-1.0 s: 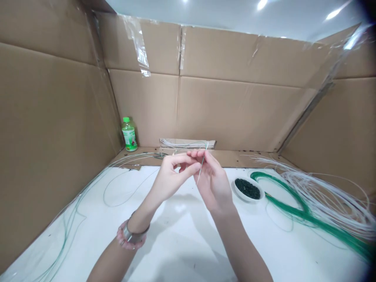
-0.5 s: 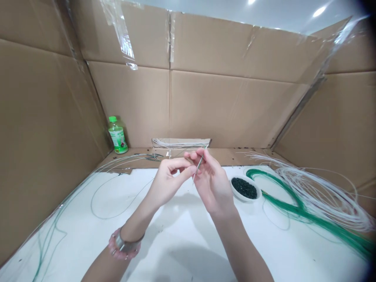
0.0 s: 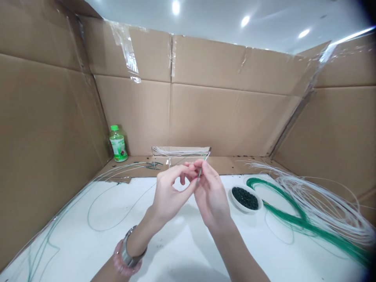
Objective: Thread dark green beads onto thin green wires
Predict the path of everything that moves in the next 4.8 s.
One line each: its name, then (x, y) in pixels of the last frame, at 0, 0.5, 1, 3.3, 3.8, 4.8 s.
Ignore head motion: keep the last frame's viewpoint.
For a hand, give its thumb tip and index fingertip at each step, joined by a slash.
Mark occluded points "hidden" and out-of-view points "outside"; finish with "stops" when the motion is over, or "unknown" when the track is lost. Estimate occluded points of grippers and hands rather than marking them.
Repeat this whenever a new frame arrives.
thin green wire: (112, 228) (113, 232) (125, 230) hidden (101, 240) (95, 260)
left hand: (194, 179)/(195, 178) (195, 183)/(201, 184) (211, 199)/(218, 202) unknown
right hand: (204, 161)/(196, 167) (215, 161)/(216, 159) (231, 164)/(242, 163) (134, 211)/(140, 202) (199, 248)/(199, 250) (208, 235)/(209, 234)

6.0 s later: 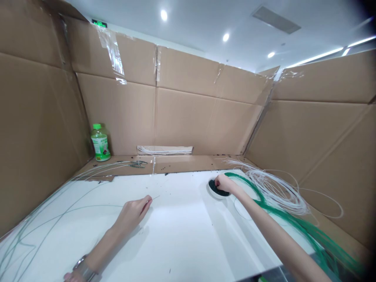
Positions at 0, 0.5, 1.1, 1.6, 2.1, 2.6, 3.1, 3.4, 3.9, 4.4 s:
pinch of dark green beads: (216, 184) (215, 175) (189, 182) stops
right hand: (213, 185)/(214, 183) (213, 177)/(213, 176) (186, 183)/(187, 181) (188, 180)/(189, 178) stops

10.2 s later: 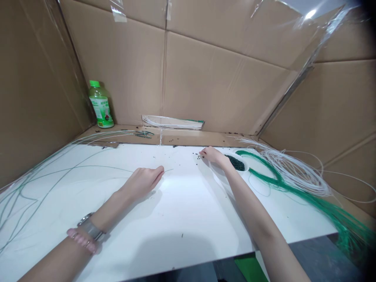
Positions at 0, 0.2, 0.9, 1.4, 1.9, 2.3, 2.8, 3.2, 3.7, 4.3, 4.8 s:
thin green wire: (94, 165) (94, 165) (95, 165) (94, 165) (91, 166) (90, 166) (91, 166) (92, 166) (92, 165) (92, 168) (81, 179)
pinch of dark green beads: hidden hidden hidden hidden (232, 159) (213, 150) (202, 155) (202, 156) stops
left hand: (160, 174)/(158, 179) (160, 173)/(158, 179) (160, 173)/(158, 179) (160, 173)/(158, 179) (160, 173)/(158, 179) (160, 173)/(158, 179) (161, 173)/(158, 180) (161, 173)/(158, 180) (160, 173)/(158, 179) (163, 173)/(161, 180) (164, 166)/(163, 174)
right hand: (201, 157)/(202, 156) (201, 157)/(203, 156) (201, 157)/(203, 155) (226, 153)/(228, 152) (228, 158)/(229, 158) (211, 152)/(212, 152) (201, 156)/(201, 154) (201, 155)/(201, 154) (202, 155)/(203, 154) (232, 149)/(236, 151) (177, 159)/(174, 161)

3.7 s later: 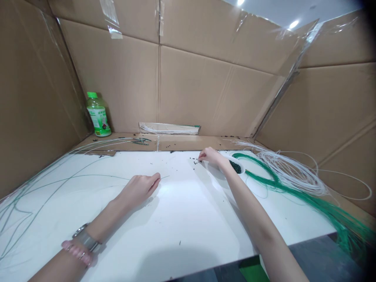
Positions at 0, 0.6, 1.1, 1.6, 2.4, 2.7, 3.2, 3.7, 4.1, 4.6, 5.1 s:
thin green wire: (88, 175) (88, 178) (77, 189) (76, 196) (78, 190) (80, 190) (77, 192) (98, 201) (159, 191) (139, 186) (122, 183)
dark green bead: hidden hidden hidden hidden hidden hidden hidden hidden hidden (193, 169) (175, 178)
left hand: (157, 180)/(155, 186) (159, 179)/(158, 186) (160, 172)/(160, 181) (167, 177)/(166, 180) (169, 181)/(168, 186) (168, 181)/(168, 186) (170, 182)/(167, 186) (171, 180)/(172, 177) (181, 170)/(183, 168) (197, 168)/(196, 170) (176, 177)/(175, 177)
right hand: (199, 159)/(200, 159) (228, 152)/(231, 154) (173, 164)/(170, 166) (168, 177)/(168, 183) (165, 187)/(163, 197) (166, 190)/(163, 198) (166, 185)/(166, 192) (177, 175)/(178, 182) (202, 174)/(203, 180) (205, 171)/(205, 178) (184, 173)/(184, 179)

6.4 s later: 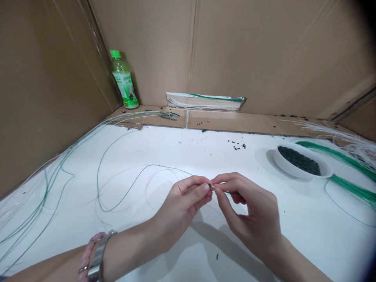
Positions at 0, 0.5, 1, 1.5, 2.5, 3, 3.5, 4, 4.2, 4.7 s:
thin green wire: (147, 166) (147, 165) (146, 166) (146, 166) (149, 168) (157, 165) (161, 165) (163, 166) (163, 168) (156, 163)
dark green bead: hidden hidden hidden hidden hidden hidden (235, 146) (234, 136) (227, 171) (218, 189)
left hand: (210, 183)/(210, 186) (210, 184)/(209, 186) (212, 186)/(213, 188) (212, 188)/(215, 190) (203, 180)/(205, 188) (215, 153)/(217, 164) (242, 146)/(239, 142) (239, 134)/(233, 139) (229, 172)/(223, 173) (216, 185)/(221, 193)
right hand: (219, 192)/(217, 197) (218, 192)/(217, 197) (219, 192)/(218, 202) (222, 192)/(216, 200) (222, 190)/(222, 193) (225, 179)/(225, 187) (235, 177)/(233, 186) (249, 174)/(246, 180) (245, 181)/(243, 187) (226, 189)/(225, 197)

